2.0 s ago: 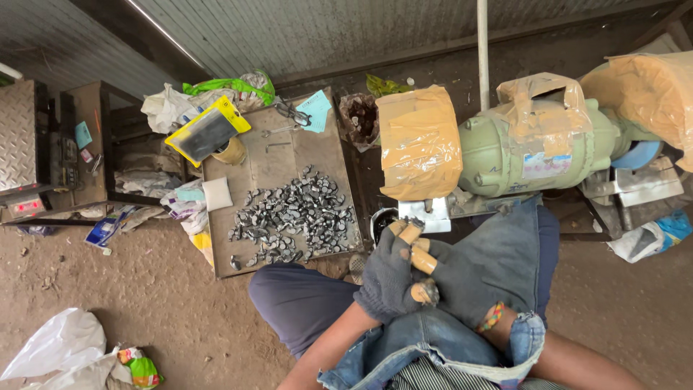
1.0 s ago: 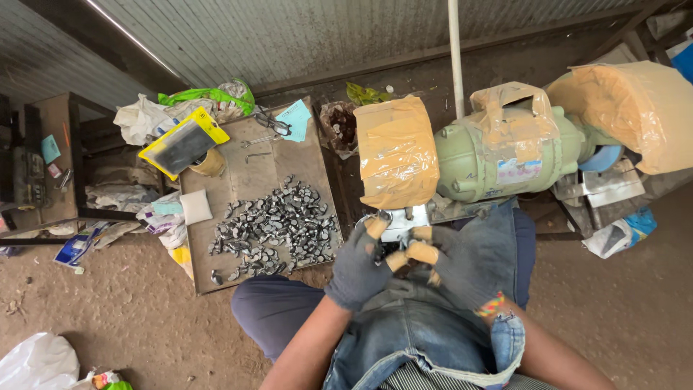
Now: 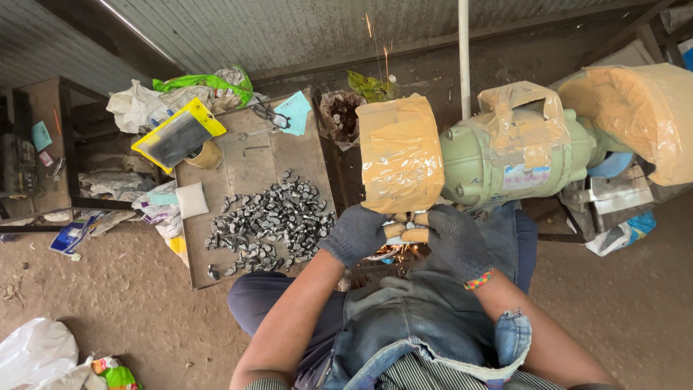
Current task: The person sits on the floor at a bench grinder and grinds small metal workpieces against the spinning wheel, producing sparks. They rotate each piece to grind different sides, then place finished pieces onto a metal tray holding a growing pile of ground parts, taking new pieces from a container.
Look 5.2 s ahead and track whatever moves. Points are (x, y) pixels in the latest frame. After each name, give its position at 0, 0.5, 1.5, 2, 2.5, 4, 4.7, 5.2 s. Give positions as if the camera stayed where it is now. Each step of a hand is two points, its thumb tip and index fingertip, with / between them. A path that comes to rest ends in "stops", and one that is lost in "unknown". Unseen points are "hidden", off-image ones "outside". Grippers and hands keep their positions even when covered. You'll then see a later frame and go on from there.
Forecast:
small metal workpiece: (409, 224) (388, 260) hidden hidden hidden hidden hidden hidden
left hand: (394, 228)/(396, 216) (371, 254)/(373, 240) (402, 232)/(395, 202) (396, 228)/(399, 216) (348, 257)/(347, 238) (396, 250)/(396, 237) (337, 234)/(330, 215) (397, 228)/(388, 212)
right hand: (412, 233)/(415, 218) (401, 275)/(402, 259) (415, 241)/(423, 220) (414, 229)/(414, 215) (403, 272)/(407, 261) (410, 251)/(416, 234) (396, 281)/(399, 251) (409, 239)/(419, 222)

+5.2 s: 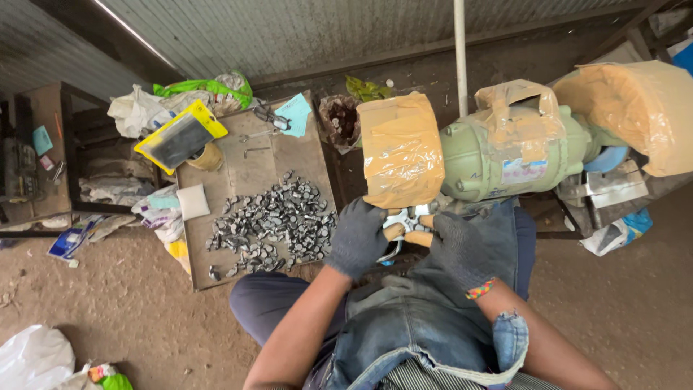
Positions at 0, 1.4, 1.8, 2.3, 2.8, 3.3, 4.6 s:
small metal workpiece: hidden hidden (406, 245) (412, 221) (410, 228) hidden hidden
left hand: (398, 226)/(388, 210) (309, 226)/(305, 213) (395, 252)/(394, 238) (400, 223)/(400, 207) (398, 243)/(399, 230) (306, 238)/(309, 228) (397, 226)/(399, 213)
right hand: (410, 236)/(419, 220) (403, 271)/(411, 257) (414, 252)/(414, 244) (410, 233)/(415, 218) (410, 246)/(418, 231) (402, 275)/(409, 262) (416, 234)/(415, 217)

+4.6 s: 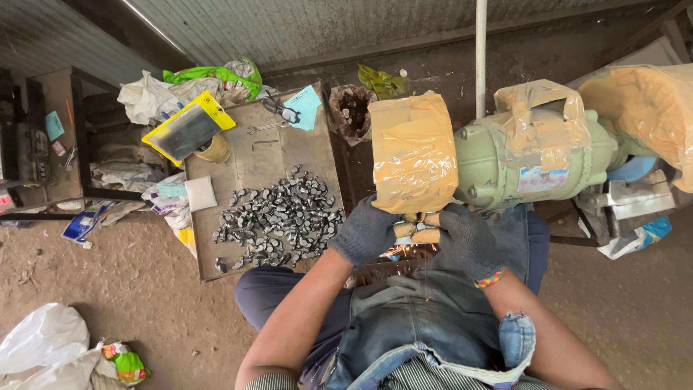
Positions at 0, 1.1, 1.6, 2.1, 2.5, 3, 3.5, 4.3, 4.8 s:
small metal workpiece: hidden hidden hidden hidden hidden (409, 271) (418, 228) stops
left hand: (406, 226)/(408, 213) (374, 240)/(372, 229) (413, 224)/(412, 206) (405, 238)/(406, 226) (324, 254)/(329, 235) (410, 284)/(409, 239) (396, 231)/(400, 219) (414, 233)/(399, 219) (406, 227)/(407, 214)
right hand: (425, 235)/(425, 217) (409, 278)/(410, 251) (421, 236)/(429, 219) (420, 238)/(425, 222) (417, 272)/(423, 259) (411, 299)/(403, 257) (421, 246)/(432, 221) (422, 249)/(426, 228) (419, 234)/(421, 216)

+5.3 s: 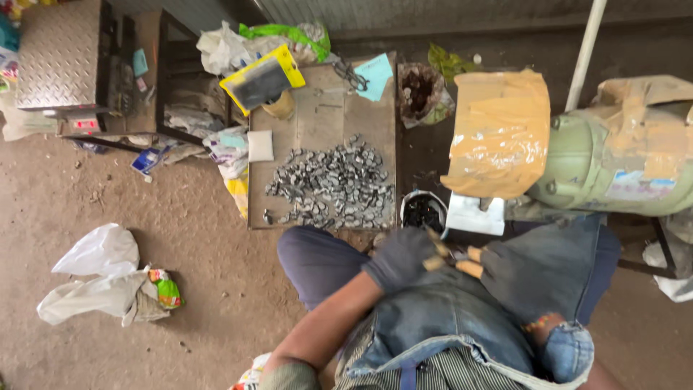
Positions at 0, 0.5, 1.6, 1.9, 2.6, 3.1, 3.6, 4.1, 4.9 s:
small metal workpiece: hidden hidden hidden (467, 241) (483, 214) hidden hidden hidden hidden
left hand: (442, 262)/(445, 246) (351, 218)/(361, 206) (397, 222)/(386, 201) (458, 244)/(450, 208) (455, 213)/(471, 201) (456, 254)/(463, 238) (384, 212)/(382, 190) (383, 212)/(382, 194) (469, 224)/(465, 200)
right hand: (478, 267)/(472, 255) (458, 265)/(467, 254) (457, 272)/(467, 258) (468, 261)/(471, 236) (487, 222)/(489, 206) (477, 257)/(483, 244) (460, 260)/(468, 248) (452, 261)/(457, 248) (481, 251)/(487, 229)

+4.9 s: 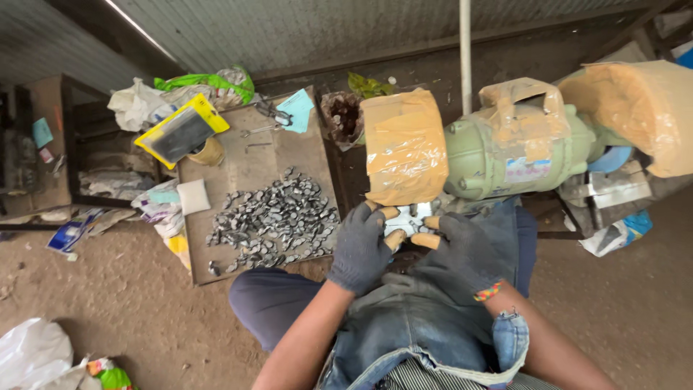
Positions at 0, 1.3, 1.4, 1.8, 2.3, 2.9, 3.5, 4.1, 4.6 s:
small metal workpiece: hidden hidden hidden (400, 248) (411, 220) hidden hidden hidden hidden
small metal workpiece: hidden hidden hidden hidden hidden hidden (395, 269) (413, 221) (412, 263)
left hand: (401, 234)/(393, 213) (331, 234)/(336, 220) (331, 237)/(334, 221) (397, 254)/(389, 228) (390, 222)/(397, 210) (351, 255)/(353, 237) (387, 254)/(392, 238) (395, 223)/(401, 211) (394, 273)/(404, 255)
right hand: (419, 256)/(419, 235) (405, 273)/(410, 260) (403, 269)/(409, 256) (407, 268)/(407, 248) (415, 226)/(414, 211) (407, 275)/(414, 261) (403, 286)/(395, 259) (414, 230)/(415, 215) (423, 271)/(422, 254)

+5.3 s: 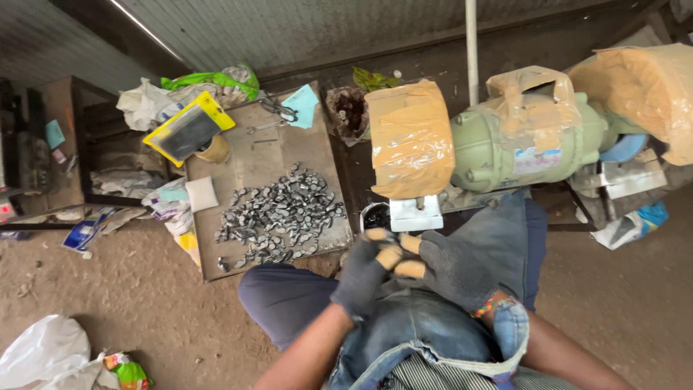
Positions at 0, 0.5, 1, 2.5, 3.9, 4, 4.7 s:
small metal workpiece: (396, 245) (421, 214) (415, 210) hidden hidden hidden hidden
small metal workpiece: hidden hidden hidden hidden hidden (399, 271) (416, 213)
left hand: (393, 245)/(389, 231) (410, 214)/(408, 203) (405, 217)/(405, 204) (403, 217)/(407, 206) (366, 260)/(365, 236) (390, 267)/(391, 240) (396, 214)/(402, 200)
right hand: (405, 277)/(408, 241) (421, 225)/(424, 208) (422, 219)/(420, 203) (422, 224)/(421, 207) (402, 281)/(399, 250) (405, 295)/(396, 273) (422, 217)/(421, 202)

